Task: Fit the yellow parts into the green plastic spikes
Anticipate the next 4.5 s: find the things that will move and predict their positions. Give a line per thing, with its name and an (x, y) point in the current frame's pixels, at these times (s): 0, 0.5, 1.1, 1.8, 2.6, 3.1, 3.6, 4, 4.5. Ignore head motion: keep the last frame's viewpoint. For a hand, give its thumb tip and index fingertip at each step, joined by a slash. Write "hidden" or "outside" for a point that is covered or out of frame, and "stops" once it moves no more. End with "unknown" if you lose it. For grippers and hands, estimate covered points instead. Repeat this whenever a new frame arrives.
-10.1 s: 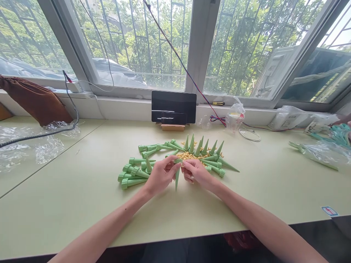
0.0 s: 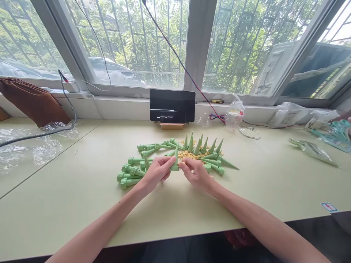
left hand: (177, 157)/(173, 170) (182, 163)/(181, 164) (180, 164)/(186, 160) (179, 160)/(176, 167) (181, 162)/(179, 166) (181, 162)/(178, 166) (179, 160)/(181, 167) (180, 162)/(182, 173) (180, 162)/(183, 173)
right hand: (181, 164)/(186, 172) (183, 159)/(186, 168) (183, 160)/(189, 168) (182, 164)/(189, 173) (181, 160)/(189, 170) (182, 161)/(186, 172) (180, 164)/(190, 173) (180, 168)/(190, 173) (178, 171)/(188, 176)

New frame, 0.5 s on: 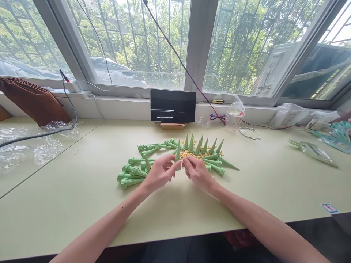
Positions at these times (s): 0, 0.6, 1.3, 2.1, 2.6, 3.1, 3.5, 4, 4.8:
green plastic spike: (178, 156) (180, 159) (177, 162) (180, 159) (178, 160) (179, 159) (180, 162) stops
small yellow plastic part: (182, 161) (183, 163) (182, 165) (182, 163) (181, 163) (180, 165) (180, 167) (179, 170) (179, 172)
left hand: (182, 163)/(181, 164) (180, 164)/(187, 160) (180, 160)/(176, 167) (182, 163)/(180, 166) (182, 162)/(178, 166) (180, 160)/(181, 167) (180, 162)/(183, 173) (180, 162)/(183, 173) (180, 161)/(185, 171)
right hand: (184, 159)/(186, 169) (183, 160)/(190, 169) (183, 164)/(189, 173) (182, 160)/(190, 170) (182, 161)/(186, 172) (181, 164)/(190, 173) (180, 168)/(191, 173) (178, 171)/(189, 176) (177, 174)/(187, 178)

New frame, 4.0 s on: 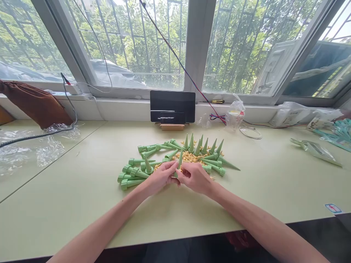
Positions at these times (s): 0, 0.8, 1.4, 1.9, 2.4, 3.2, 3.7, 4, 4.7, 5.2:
small yellow plastic part: (179, 171) (179, 172) (179, 174) (178, 174) (179, 169) hidden hidden hidden (190, 154) (188, 156)
left hand: (180, 163)/(183, 173) (180, 162)/(185, 172) (181, 163)/(182, 174) (181, 163)/(182, 173) (180, 161)/(186, 162) (179, 161)/(182, 165) (179, 162)/(182, 165) (179, 160)/(182, 164) (178, 162)/(177, 164) (176, 163)/(175, 158)
right hand: (178, 172)/(189, 177) (178, 174)/(188, 179) (176, 177)/(185, 181) (176, 177)/(185, 181) (175, 170)/(186, 179) (182, 169)/(190, 178) (182, 168)/(190, 177) (182, 168)/(190, 177) (192, 153)/(191, 167) (188, 156)/(188, 161)

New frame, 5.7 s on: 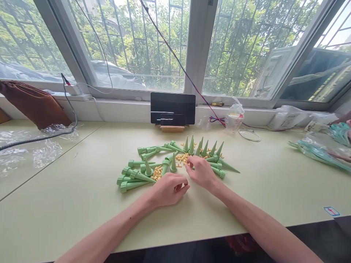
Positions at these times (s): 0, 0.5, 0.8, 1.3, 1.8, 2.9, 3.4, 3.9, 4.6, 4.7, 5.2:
small yellow plastic part: hidden hidden (188, 159) (181, 163) (180, 164) (187, 156) (187, 156) (183, 160) (181, 160) (181, 161) (179, 163)
left hand: (187, 186)/(183, 194) (186, 189)/(184, 197) (187, 181)/(178, 190) (177, 163)/(174, 174) (178, 164)/(176, 172) (175, 163)/(174, 159) (175, 164)/(174, 166) (173, 158)/(172, 160) (176, 160)/(174, 161) stops
right hand: (188, 165)/(188, 167) (190, 168)/(191, 171) (189, 161)/(189, 166) (184, 164)/(181, 167) (182, 166)/(181, 166) (188, 157)/(187, 160) (187, 157)/(187, 160) (185, 160)/(184, 162) (183, 163)/(182, 164) (183, 163)/(181, 164) (181, 165)/(179, 166)

